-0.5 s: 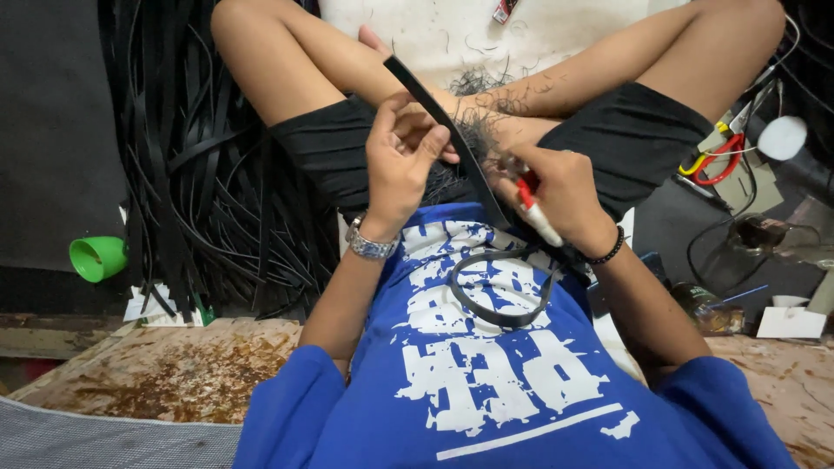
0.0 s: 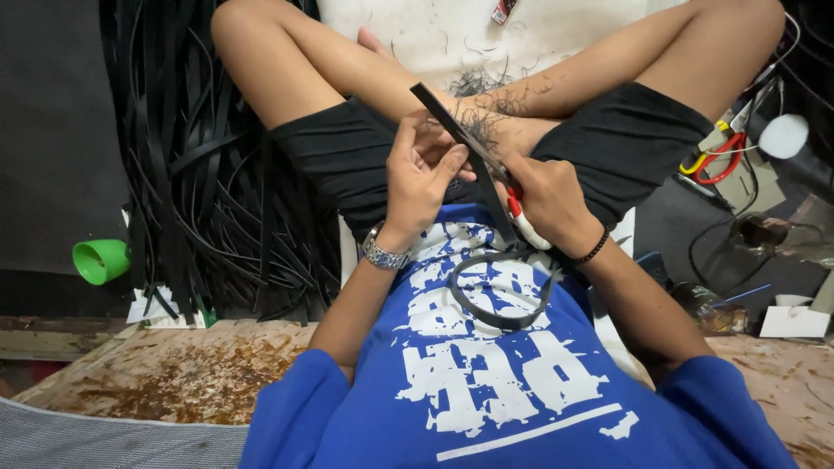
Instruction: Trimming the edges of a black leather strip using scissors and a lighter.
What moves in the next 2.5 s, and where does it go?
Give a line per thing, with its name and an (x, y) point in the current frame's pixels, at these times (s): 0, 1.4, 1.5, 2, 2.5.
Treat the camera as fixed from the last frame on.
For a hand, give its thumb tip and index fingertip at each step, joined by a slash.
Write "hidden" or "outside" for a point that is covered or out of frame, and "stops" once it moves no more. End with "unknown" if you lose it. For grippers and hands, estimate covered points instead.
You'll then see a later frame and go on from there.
black leather strip: (504, 229) (501, 238) (501, 239) (506, 239) (491, 252)
scissors with red and white handles: (509, 195) (507, 193) (520, 181) (527, 184) (505, 196)
left hand: (463, 147)/(442, 110) (477, 166)/(461, 130) (475, 167)/(461, 130) (441, 126)/(437, 107) (454, 146)/(450, 132)

